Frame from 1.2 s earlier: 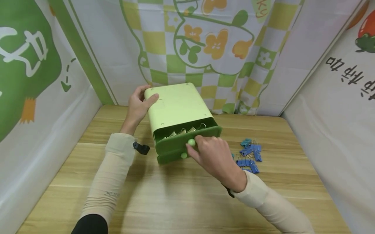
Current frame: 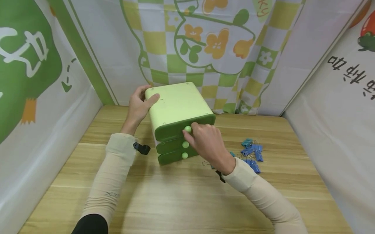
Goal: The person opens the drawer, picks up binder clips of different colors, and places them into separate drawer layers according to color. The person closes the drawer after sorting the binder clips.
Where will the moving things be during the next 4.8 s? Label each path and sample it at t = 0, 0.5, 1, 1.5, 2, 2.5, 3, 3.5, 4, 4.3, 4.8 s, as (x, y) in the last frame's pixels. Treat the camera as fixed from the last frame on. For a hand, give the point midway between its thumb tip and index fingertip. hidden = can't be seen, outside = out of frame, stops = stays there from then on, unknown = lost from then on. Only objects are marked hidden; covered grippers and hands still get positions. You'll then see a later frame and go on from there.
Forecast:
green drawer with round knob: (183, 144) (183, 144) (183, 143) (183, 143) (185, 146) (187, 150) (188, 154) stops
right hand: (185, 135) (184, 136) (185, 148) (182, 148) (184, 151) (188, 160) (191, 170) (192, 175) (213, 167) (221, 157) (214, 149)

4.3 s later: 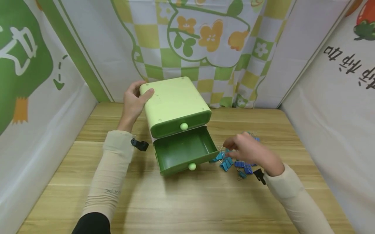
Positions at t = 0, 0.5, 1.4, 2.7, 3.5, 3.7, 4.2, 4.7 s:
teal binder clip: (220, 156) (220, 156) (223, 157) (200, 139) (174, 159) (170, 162) stops
right hand: (218, 151) (211, 143) (218, 150) (200, 135) (173, 156) (168, 158) (168, 160) (184, 145)

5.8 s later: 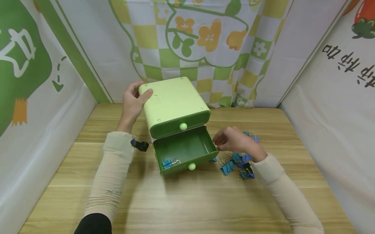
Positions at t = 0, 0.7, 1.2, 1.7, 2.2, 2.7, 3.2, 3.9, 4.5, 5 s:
teal binder clip: (213, 160) (213, 160) (215, 162) (217, 162) (218, 157) (218, 138) (219, 132) (201, 142) (190, 150) (182, 156)
right hand: (210, 145) (203, 152) (206, 154) (212, 155) (214, 147) (217, 133) (218, 127) (200, 136) (187, 145) (178, 151)

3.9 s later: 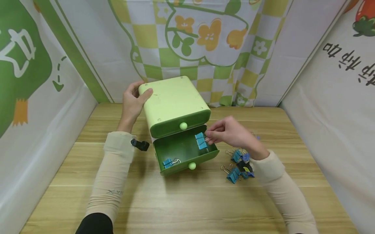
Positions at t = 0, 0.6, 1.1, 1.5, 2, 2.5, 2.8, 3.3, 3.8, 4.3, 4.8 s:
teal binder clip: (201, 141) (190, 149) (182, 155) (177, 158) stops
teal binder clip: (234, 175) (234, 175) (234, 175) (234, 175) (234, 175) (234, 175) (234, 175) (234, 175) (234, 175) (234, 176) (224, 174)
right hand: (201, 135) (187, 144) (178, 151) (173, 154) (177, 151) (189, 142) (199, 142) (212, 150) (223, 161) (222, 168) (220, 164)

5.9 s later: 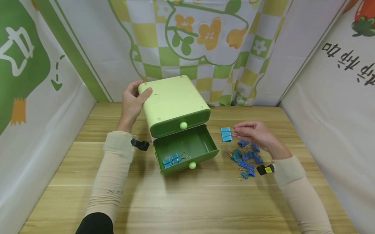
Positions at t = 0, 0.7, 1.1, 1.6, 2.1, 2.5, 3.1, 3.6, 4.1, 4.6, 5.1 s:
teal binder clip: (226, 134) (210, 138) (200, 144) (189, 152) (183, 155) stops
teal binder clip: (236, 155) (236, 155) (236, 155) (236, 155) (236, 155) (236, 155) (236, 155) (236, 157) (226, 158) (224, 146) (223, 133)
right hand: (228, 129) (214, 130) (202, 135) (190, 146) (193, 143) (208, 138) (224, 144) (223, 151) (221, 150) (222, 138) (223, 127)

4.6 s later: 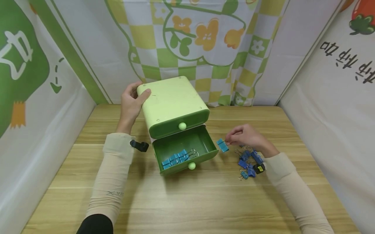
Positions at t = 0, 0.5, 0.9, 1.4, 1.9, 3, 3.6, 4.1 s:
teal binder clip: (223, 146) (222, 133) (218, 131) (205, 137) (196, 144) (193, 153) stops
right hand: (221, 138) (222, 127) (218, 125) (207, 130) (196, 137) (206, 131) (235, 128) (244, 133)

